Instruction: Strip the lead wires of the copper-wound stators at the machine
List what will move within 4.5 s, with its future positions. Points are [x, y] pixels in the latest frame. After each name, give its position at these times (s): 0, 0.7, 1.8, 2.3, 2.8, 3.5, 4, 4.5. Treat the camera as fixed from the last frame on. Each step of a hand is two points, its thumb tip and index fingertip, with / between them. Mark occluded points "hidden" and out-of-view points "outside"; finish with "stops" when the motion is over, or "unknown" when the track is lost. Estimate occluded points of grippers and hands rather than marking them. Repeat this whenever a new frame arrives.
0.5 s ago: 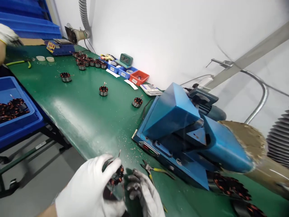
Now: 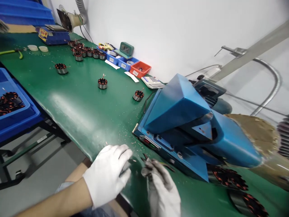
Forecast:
left hand: [128, 168]/[132, 154] [126, 167]/[124, 171] [126, 171]/[124, 173] [125, 170]/[125, 173] [124, 167]/[123, 171] [117, 165]/[120, 167] [121, 163]/[123, 167] [117, 168]/[121, 170]
right hand: [152, 169]/[151, 161] [134, 172]/[135, 166] [131, 176]/[132, 177] [131, 172]/[131, 178] unknown

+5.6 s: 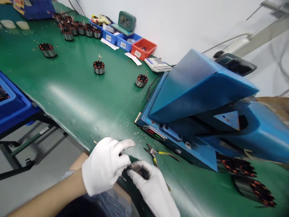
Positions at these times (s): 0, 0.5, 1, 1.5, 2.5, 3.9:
left hand: [121, 161]/[124, 164] [120, 161]/[125, 164] [122, 159]/[125, 163] [119, 165]/[121, 165] [122, 166]/[124, 168] [123, 167]/[123, 169]

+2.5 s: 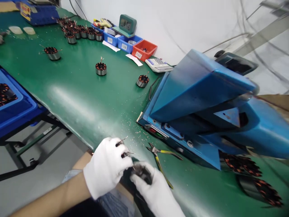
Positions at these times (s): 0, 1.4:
right hand: [132, 171]/[131, 170] [132, 167]/[134, 183]

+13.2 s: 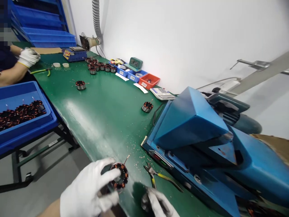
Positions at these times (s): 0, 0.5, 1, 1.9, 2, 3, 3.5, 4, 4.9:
copper-wound stator: [118, 176] [120, 185] [121, 183] [120, 183] [120, 183] [123, 184] stops
left hand: [113, 189]/[120, 172] [121, 190]/[121, 182] [122, 194]/[123, 186] [119, 195]/[118, 188] [119, 195]/[118, 188] [127, 184]/[134, 177] [130, 183]/[132, 187] [130, 182]/[131, 188] [129, 190]/[130, 190]

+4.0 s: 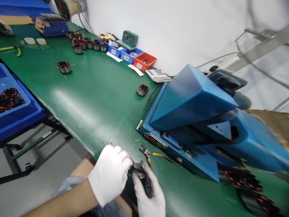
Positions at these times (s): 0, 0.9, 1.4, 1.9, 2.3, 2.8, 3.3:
left hand: [127, 164]/[128, 169] [126, 170]/[127, 170] [126, 169]/[128, 169] [125, 169]/[127, 170] [126, 167]/[127, 169] [122, 170]/[133, 164] [119, 173]/[128, 169]
right hand: [135, 175]/[136, 165] [135, 170]/[130, 176] [136, 172]/[130, 167] [132, 171]/[133, 179] [131, 167]/[133, 168] [148, 171]/[148, 176] [126, 186]/[126, 173]

